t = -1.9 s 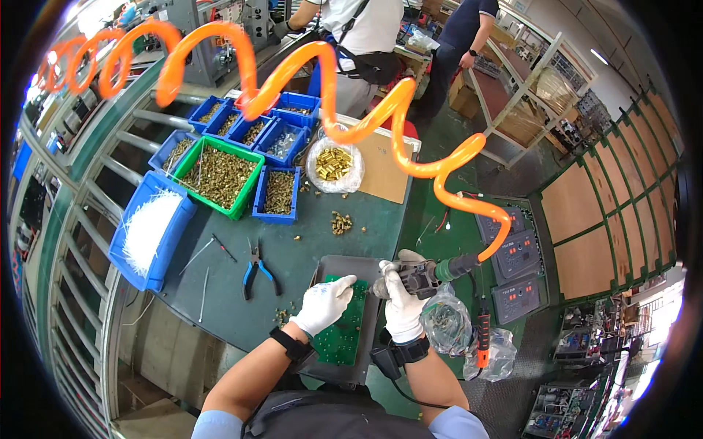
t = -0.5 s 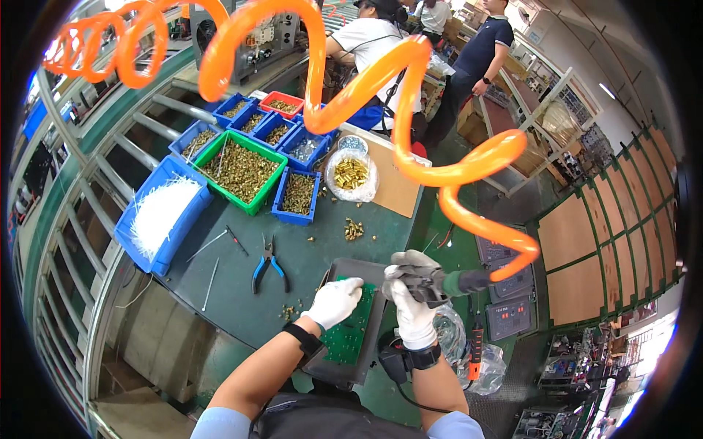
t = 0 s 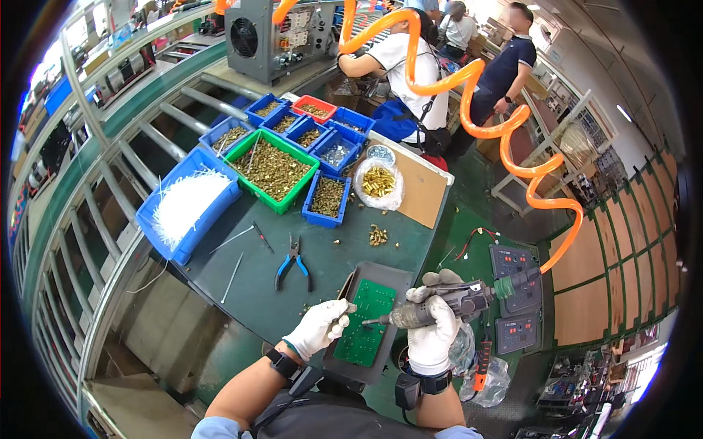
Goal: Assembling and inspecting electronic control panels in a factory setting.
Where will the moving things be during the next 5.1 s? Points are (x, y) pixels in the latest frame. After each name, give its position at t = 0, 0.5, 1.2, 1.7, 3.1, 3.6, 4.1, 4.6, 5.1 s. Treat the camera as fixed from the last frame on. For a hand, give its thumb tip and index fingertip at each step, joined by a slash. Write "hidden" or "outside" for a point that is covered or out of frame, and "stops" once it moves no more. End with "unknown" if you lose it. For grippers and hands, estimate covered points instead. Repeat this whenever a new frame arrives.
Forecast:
grey pneumatic screwdriver with orange coiled hose: (448, 305) (442, 302) (443, 297) (432, 280) (405, 278) (456, 296) (457, 327) (443, 351) (427, 373)
left hand: (341, 304)/(352, 311) (339, 309)/(352, 305) (355, 329)/(363, 335) (366, 299)/(369, 294) (342, 305)/(350, 301) (352, 311)/(357, 316) (358, 350)/(361, 347) (351, 393)/(356, 389) (336, 394)/(347, 386)
right hand: (434, 302)/(445, 272) (429, 297)/(440, 267) (437, 293)/(440, 267) (409, 271)/(423, 255) (373, 280)/(385, 268) (430, 297)/(443, 264) (437, 332)/(442, 306) (432, 353)/(426, 331) (429, 368)/(432, 344)

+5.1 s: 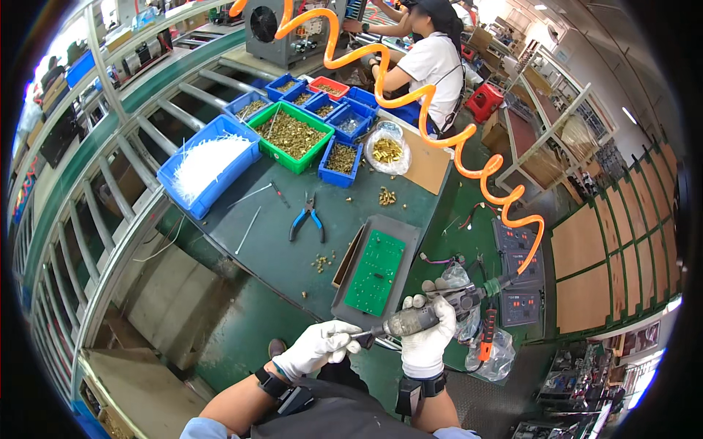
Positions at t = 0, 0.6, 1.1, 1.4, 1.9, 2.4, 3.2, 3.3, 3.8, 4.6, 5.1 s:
grey pneumatic screwdriver with orange coiled hose: (437, 311) (420, 277) (380, 284) (393, 278) (421, 276) (453, 296) (447, 297) (446, 298) (409, 256) (237, 248) (254, 251)
left hand: (346, 338)/(357, 334) (355, 303)/(357, 287) (330, 302)/(335, 292) (327, 299)/(337, 298) (334, 299)/(342, 299) (364, 310)/(373, 306) (377, 316)/(382, 310) (375, 319)/(378, 315) (301, 328)/(305, 330) (205, 318)/(217, 324) (356, 299)/(365, 293)
right hand: (439, 303)/(440, 282) (398, 269)/(410, 255) (352, 284)/(363, 267) (359, 281)/(373, 266) (387, 276)/(404, 249) (442, 291)/(453, 266) (429, 290)/(440, 274) (429, 293)/(437, 275) (400, 248)/(395, 235) (248, 261)/(257, 236) (348, 343)/(349, 337)

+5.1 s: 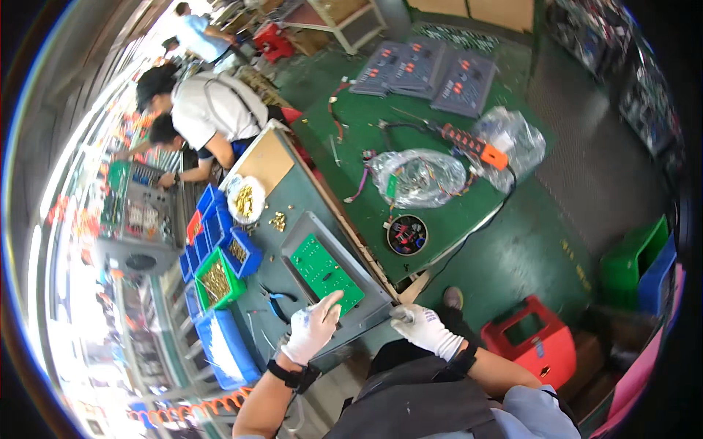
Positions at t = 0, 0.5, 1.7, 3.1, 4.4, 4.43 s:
left hand: (336, 309)/(339, 295) (340, 283)/(344, 280) (349, 316)/(353, 312) (353, 285)/(357, 279) (359, 274)/(343, 273) (359, 274)/(343, 273)
right hand: (393, 323)/(393, 314) (435, 338)/(436, 332) (354, 326)/(359, 319) (358, 303)/(361, 300) (353, 300)/(357, 296) (352, 300)/(357, 296)

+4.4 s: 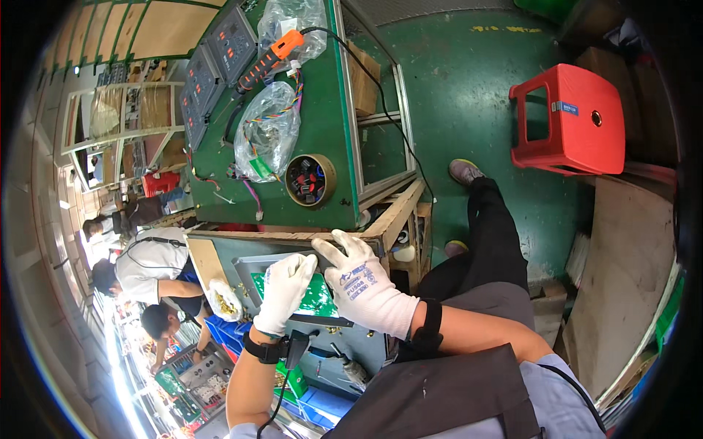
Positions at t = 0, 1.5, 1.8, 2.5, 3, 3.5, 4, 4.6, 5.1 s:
left hand: (313, 260)/(305, 274) (310, 262)/(308, 278) (311, 261)/(305, 280) (310, 260)/(309, 277) (309, 263)/(311, 279) (307, 263)/(309, 279) (304, 269)/(305, 277) (286, 314)/(287, 301) (374, 371)/(390, 355)
right hand: (335, 287)/(335, 279) (332, 291)/(332, 278) (333, 288)/(330, 278) (339, 292)/(339, 285) (339, 300)/(333, 287) (346, 312)/(339, 293) (381, 284)/(369, 255) (420, 256)/(414, 225) (348, 310)/(323, 305)

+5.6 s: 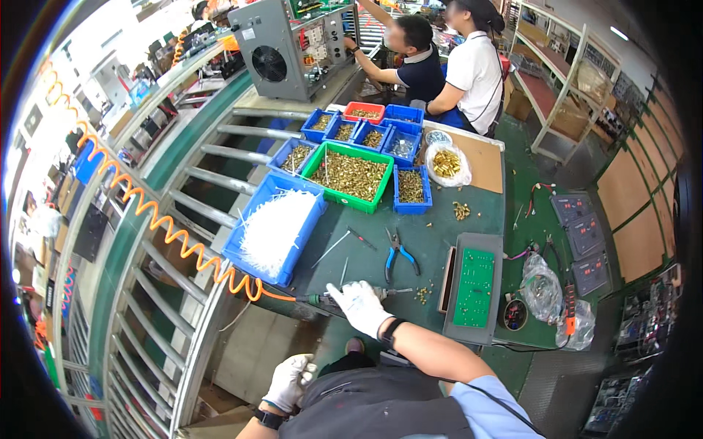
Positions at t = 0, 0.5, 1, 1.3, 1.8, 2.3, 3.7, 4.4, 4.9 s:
grey pneumatic screwdriver with orange coiled hose: (351, 296) (482, 266) (564, 293) (548, 290) (546, 298) (548, 298) (506, 304) (515, 302) (531, 286)
left hand: (303, 359)/(312, 357) (397, 325)/(401, 325) (481, 312)/(481, 322) (465, 314)/(467, 323) (468, 318)/(468, 329) (468, 317)/(471, 328) (467, 328)/(473, 307) (472, 326)/(475, 308) (472, 322)/(471, 311)
right hand: (348, 303)/(336, 285) (461, 282)/(463, 243) (580, 281)/(580, 254) (570, 273)/(566, 250) (565, 285)/(568, 262) (570, 284)/(563, 278) (491, 315)/(499, 290) (496, 314)/(506, 288) (510, 299)/(522, 270)

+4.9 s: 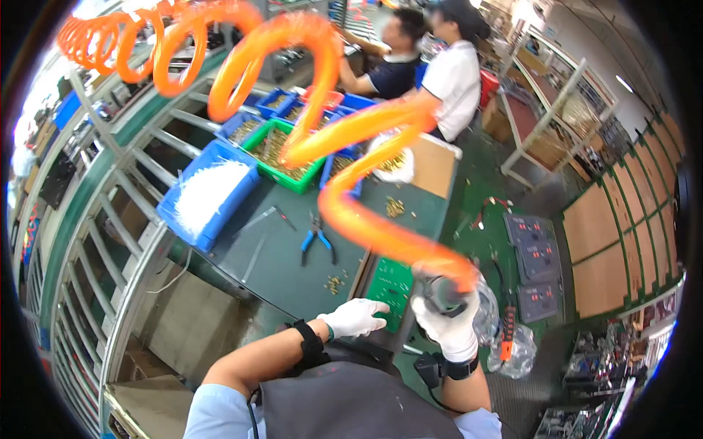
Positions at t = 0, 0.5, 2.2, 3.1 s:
grey pneumatic screwdriver with orange coiled hose: (442, 294) (292, 235) hidden hidden
left hand: (383, 324)/(387, 312) (235, 312)/(242, 302) (490, 299)/(497, 288) (522, 352)/(517, 335)
right hand: (410, 303)/(427, 272) (283, 245)/(276, 231) outside (513, 413)/(511, 412)

